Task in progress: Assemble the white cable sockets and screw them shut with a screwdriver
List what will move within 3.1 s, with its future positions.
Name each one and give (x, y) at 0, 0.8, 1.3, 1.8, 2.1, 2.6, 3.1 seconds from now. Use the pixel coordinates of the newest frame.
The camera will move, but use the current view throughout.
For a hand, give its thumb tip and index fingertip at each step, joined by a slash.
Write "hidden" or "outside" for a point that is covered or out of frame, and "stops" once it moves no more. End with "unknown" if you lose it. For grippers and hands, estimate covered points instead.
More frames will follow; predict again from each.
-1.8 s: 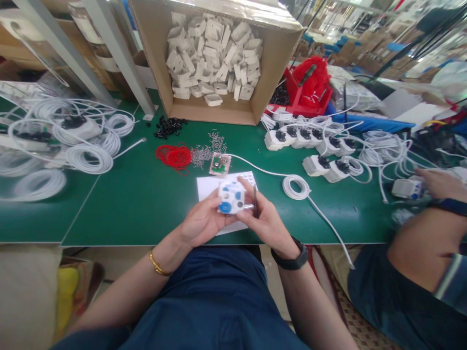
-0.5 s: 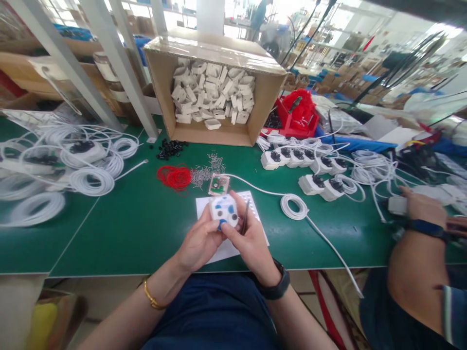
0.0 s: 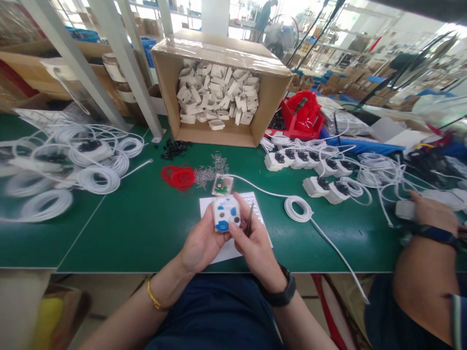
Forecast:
white socket cover with blue dots: (226, 214) (235, 228) (231, 225) (232, 227) (234, 224) (234, 225) (251, 214)
black tweezers: (253, 216) (260, 209) (252, 211) (265, 217) (266, 218) (238, 220) (265, 211)
left hand: (212, 207)/(229, 199) (236, 231)/(240, 215) (241, 234)/(237, 215) (236, 233)/(232, 208) (228, 223)/(229, 203) (227, 220)/(232, 204) (228, 214)/(225, 190)

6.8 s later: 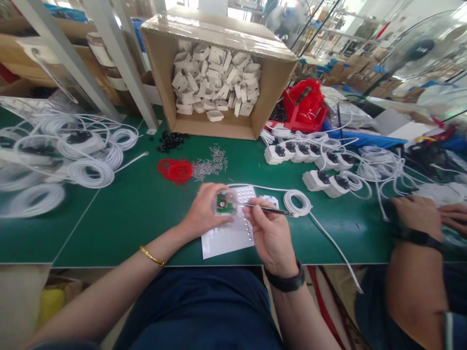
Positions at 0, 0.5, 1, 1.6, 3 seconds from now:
black tweezers: (269, 210) (267, 213) (265, 215) (264, 220) (267, 214)
right hand: (255, 205)/(255, 203) (242, 208)/(242, 201) (240, 208)/(238, 203) (237, 211)/(233, 206) (238, 209)/(235, 206)

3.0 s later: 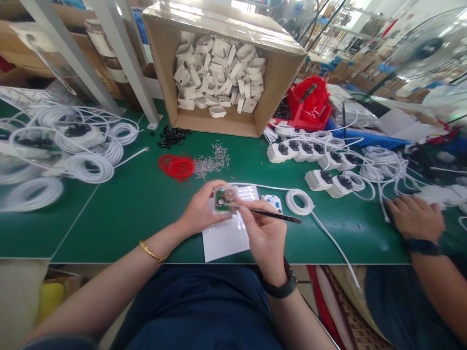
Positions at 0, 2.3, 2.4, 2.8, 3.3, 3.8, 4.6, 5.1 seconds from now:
socket base with circuit board and cable: (225, 200) hidden hidden (218, 203) (216, 196) stops
black tweezers: (271, 214) hidden hidden (258, 217) (255, 206) (251, 206) (252, 207) (265, 204)
left hand: (232, 214)/(226, 187) (268, 186)/(274, 169) (256, 190)/(264, 178) (213, 226)/(224, 187) (219, 211)/(216, 183) (222, 211)/(218, 188) (222, 213)/(220, 190) (222, 211)/(218, 183)

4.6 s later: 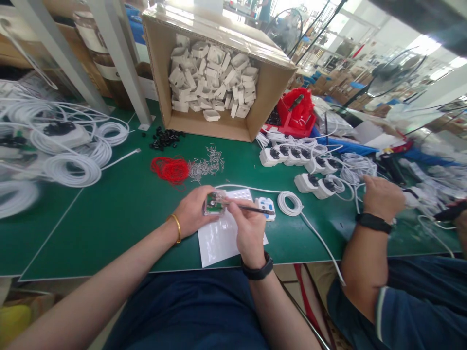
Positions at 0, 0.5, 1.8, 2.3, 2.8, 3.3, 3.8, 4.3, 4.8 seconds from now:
white socket cover with blue dots: (266, 207) (266, 207) (266, 207) (266, 207) (252, 170) stops
black tweezers: (250, 209) (262, 206) (315, 238) (274, 208) (256, 223) (234, 241) (255, 212) (251, 216) (249, 217)
left hand: (218, 216)/(217, 193) (218, 214)/(215, 186) (217, 215)/(212, 190) (217, 216)/(216, 191) (215, 216)/(216, 190) (221, 221)/(217, 194) (221, 226)/(214, 198) stops
right hand: (232, 204)/(231, 201) (253, 203)/(252, 201) (301, 227)/(289, 229) (262, 213)/(273, 204) (251, 184)/(261, 169) (233, 249)/(234, 229) (246, 208)/(244, 208) (230, 213)/(230, 209) (229, 214)/(228, 209)

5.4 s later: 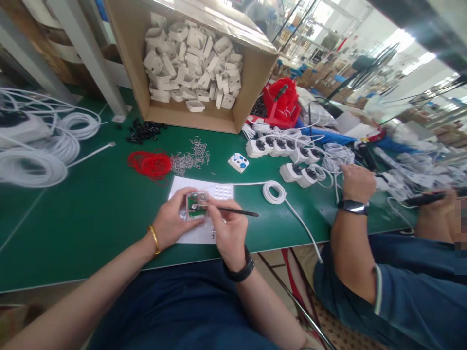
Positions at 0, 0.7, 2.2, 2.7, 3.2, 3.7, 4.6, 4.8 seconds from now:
white socket cover with blue dots: (238, 162) (238, 162) (238, 162) (238, 162) (238, 162) (238, 162) (240, 159) (250, 174)
black tweezers: (229, 210) (356, 215) (238, 199) (226, 203) (230, 204) (233, 204) (247, 156) hidden
right hand: (212, 207)/(209, 203) (330, 208)/(329, 209) (224, 199)/(224, 197) (211, 202)/(214, 199) (215, 204)/(217, 200) (218, 206)/(219, 201) (234, 163)/(242, 161) (249, 167)/(240, 165)

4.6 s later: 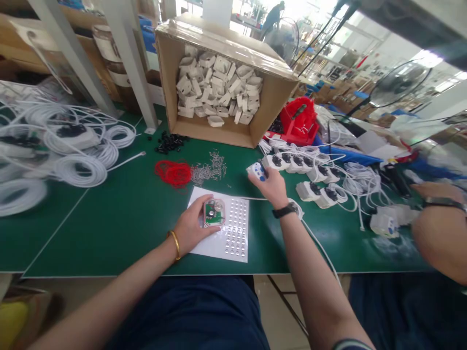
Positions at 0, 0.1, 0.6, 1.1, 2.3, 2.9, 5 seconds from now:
white socket cover with blue dots: (257, 173) (267, 190) (253, 217) (250, 221) (223, 211) (224, 211) (230, 218)
socket base with circuit board and cable: (213, 214) (215, 212) (235, 220) (241, 222) hidden hidden (232, 208)
black tweezers: (264, 171) hidden hidden hidden (242, 219) (242, 219) (258, 245)
white sheet of small stickers: (222, 231) (222, 231) (222, 231) (222, 231) (222, 231) (222, 231) (223, 220)
left hand: (220, 227)/(212, 197) (220, 228)/(210, 196) (240, 240)/(241, 215) (238, 234)/(241, 209) (229, 228)/(219, 197) (219, 198)/(225, 195) (211, 202)/(204, 204)
right hand: (251, 177)/(259, 175) (268, 184)/(257, 181) (260, 211)/(250, 207) (249, 219)/(246, 207) (224, 223)/(225, 215) (225, 224)/(227, 213) (255, 242)/(250, 232)

